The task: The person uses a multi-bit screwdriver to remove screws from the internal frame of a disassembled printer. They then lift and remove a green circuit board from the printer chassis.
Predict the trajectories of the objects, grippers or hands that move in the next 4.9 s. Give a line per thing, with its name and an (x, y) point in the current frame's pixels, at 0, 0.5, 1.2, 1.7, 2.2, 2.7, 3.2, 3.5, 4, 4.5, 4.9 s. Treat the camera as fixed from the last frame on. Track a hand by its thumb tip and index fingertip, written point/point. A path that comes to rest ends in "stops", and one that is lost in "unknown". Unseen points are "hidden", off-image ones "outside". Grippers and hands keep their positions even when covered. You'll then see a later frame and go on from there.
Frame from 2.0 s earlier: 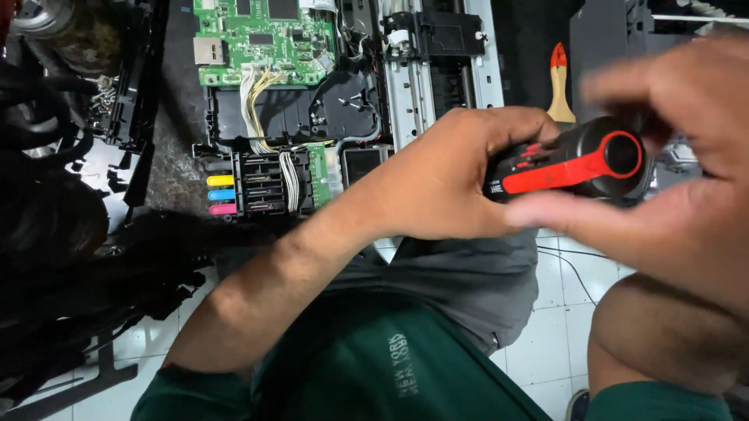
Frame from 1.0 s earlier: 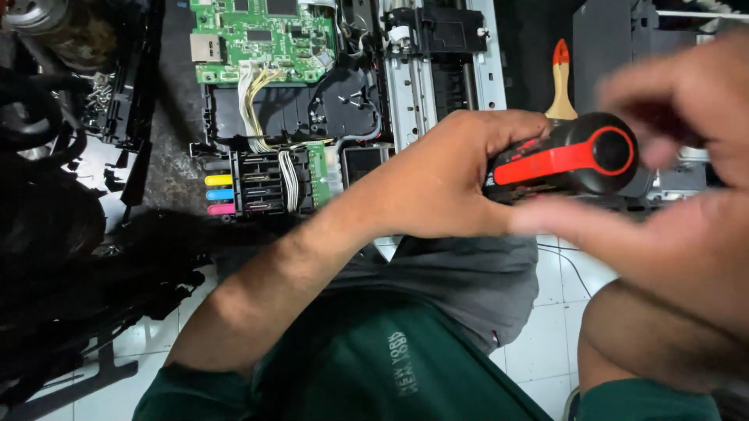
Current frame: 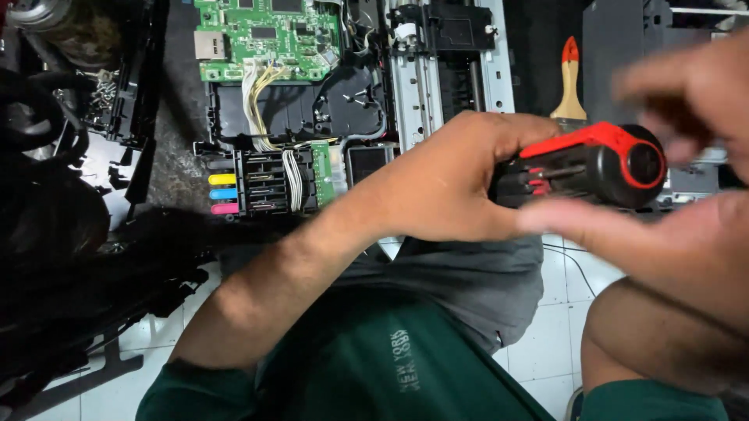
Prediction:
black and red multi-bit screwdriver: (576, 168) (554, 182) (555, 174) (570, 173) (571, 162) (570, 165) (577, 177) (560, 183) (550, 191) (548, 185) (551, 167)
left hand: (570, 221)/(558, 193) (538, 222)/(582, 173) (527, 213)/(542, 192) (548, 232)/(562, 182) (551, 230)/(571, 166) (545, 216)/(539, 191) (554, 223)/(539, 202) (537, 213)/(531, 201) (539, 227)/(557, 195) (527, 222)/(556, 174) (473, 212)/(500, 111)
right hand: (534, 224)/(624, 77) (529, 228)/(597, 121) (547, 218)/(593, 58) (569, 229)/(607, 103) (555, 207)/(606, 146) (555, 219)/(632, 137) (550, 221)/(579, 130) (532, 198)/(545, 159) (525, 229)/(538, 171) (515, 225)/(554, 154) (509, 216)/(540, 100)

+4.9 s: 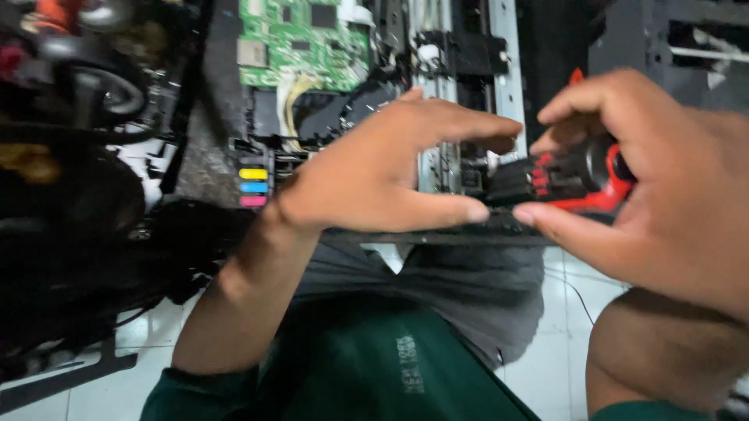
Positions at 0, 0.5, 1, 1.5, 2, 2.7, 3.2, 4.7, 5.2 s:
black and red multi-bit screwdriver: (559, 178) (595, 165) (681, 231) (740, 214) outside (629, 236) (555, 214) outside outside
left hand: (487, 214)/(515, 126) (368, 122)/(381, 95) (362, 111)/(369, 117) (382, 99)/(374, 107) (362, 100)/(380, 104) (453, 249)/(462, 252) (479, 266)/(488, 268) (532, 212)/(531, 204) (546, 208)/(550, 202)
right hand: (518, 222)/(551, 118) (573, 178)/(585, 135) outside/(693, 204) outside outside (573, 237)/(605, 221) (499, 214)/(545, 205) outside outside

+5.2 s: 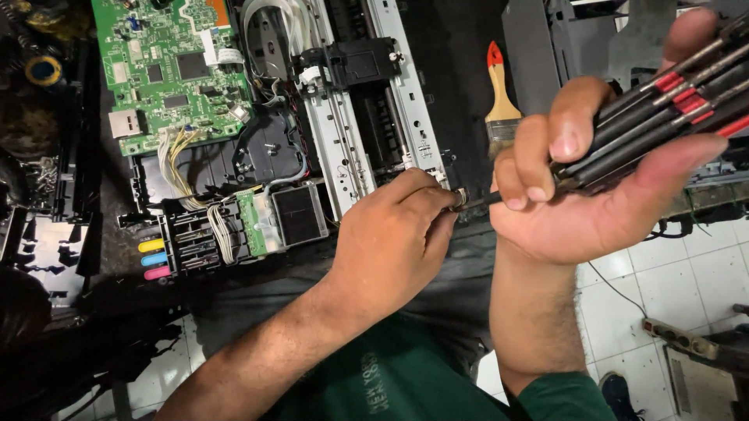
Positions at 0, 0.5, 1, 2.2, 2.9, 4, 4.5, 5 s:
black and red multi-bit screwdriver: (650, 123) (658, 121) (659, 121) (623, 103) (601, 121) (535, 133) (564, 150) (562, 170)
left hand: (450, 209)/(455, 201) (459, 215)/(458, 203) (460, 211)/(462, 198) (458, 196)/(470, 166) (326, 203)/(336, 184) (459, 197)/(452, 88) (480, 192)/(497, 160) (464, 181)/(519, 144)
right hand: (711, 151)/(684, 35) (722, 148)/(694, 34) (734, 154)/(678, 58) (651, 145)/(618, 49) (621, 156)/(607, 72) (523, 177)/(521, 107) (517, 184)/(553, 131) (471, 173)/(538, 127)

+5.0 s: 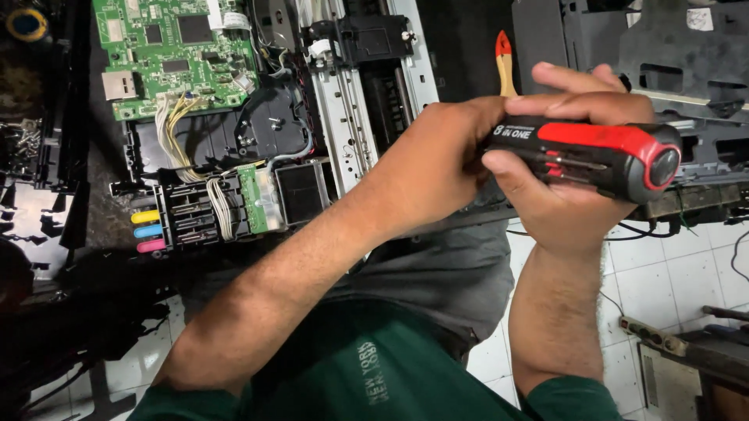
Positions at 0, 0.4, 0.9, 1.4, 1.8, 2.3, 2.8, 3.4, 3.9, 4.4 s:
black and red multi-bit screwdriver: (579, 156) (580, 182) (553, 131) (570, 127) (588, 120) (585, 128) (567, 142) (585, 125) (583, 135) (579, 105)
left hand: (476, 164)/(535, 129) (485, 171)/(499, 172) (524, 196)/(547, 100) (516, 186)/(528, 165) (528, 177)/(526, 157) (540, 187)/(542, 167) (542, 185)/(571, 138) (556, 186)/(556, 153) (538, 188)/(574, 158) (555, 179)/(549, 127)
right hand: (488, 154)/(559, 110) (500, 194)/(552, 115) (501, 142)/(541, 103) (524, 126)/(584, 56) (519, 120)/(594, 80) (521, 149)/(594, 41) (554, 175)/(555, 85) (542, 178)/(625, 25) (590, 166)/(596, 72) (545, 111)/(647, 63)

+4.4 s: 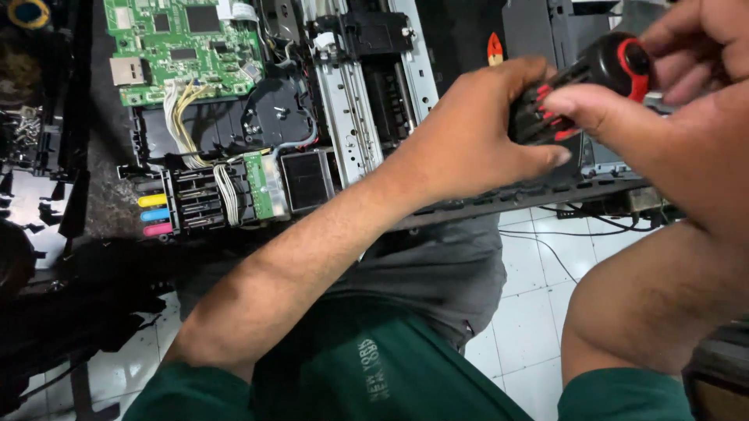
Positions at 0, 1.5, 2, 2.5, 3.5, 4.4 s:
black and red multi-bit screwdriver: (582, 88) (583, 93) (580, 89) (582, 103) (571, 100) (566, 100)
left hand: (560, 156)/(555, 108) (555, 158)/(546, 124) (539, 151)/(548, 122) (537, 161)/(532, 143) (557, 159)/(519, 152) (549, 157)/(500, 147)
right hand: (548, 96)/(642, 50) (561, 103)/(641, 58) (582, 113)/(649, 49) (587, 142)/(593, 41) (530, 127)/(567, 73) (529, 113)/(580, 85)

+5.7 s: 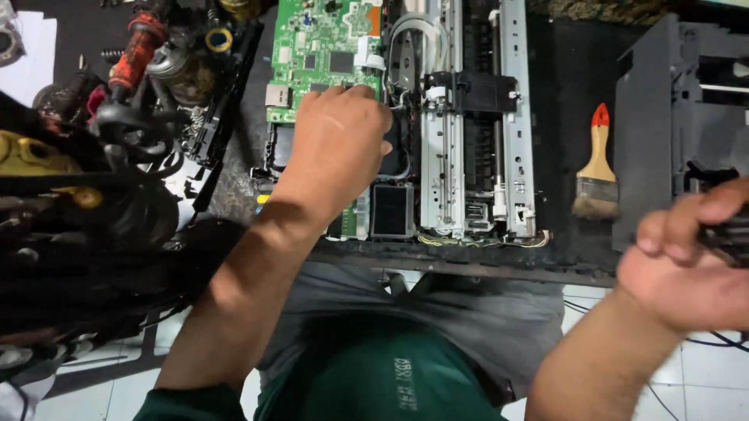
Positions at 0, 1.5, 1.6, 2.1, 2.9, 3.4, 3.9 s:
black and red multi-bit screwdriver: (726, 237) (596, 231) (590, 235) (581, 222) outside outside outside
left hand: (387, 150)/(375, 139) (217, 229)/(225, 216) (221, 232)/(231, 228) (276, 324)/(277, 313) (563, 190)/(570, 175) (556, 188)/(571, 167) (561, 194)/(578, 162)
right hand: outside/(716, 219) (548, 252)/(560, 234) (545, 251)/(558, 231) (544, 248)/(549, 229) outside outside outside

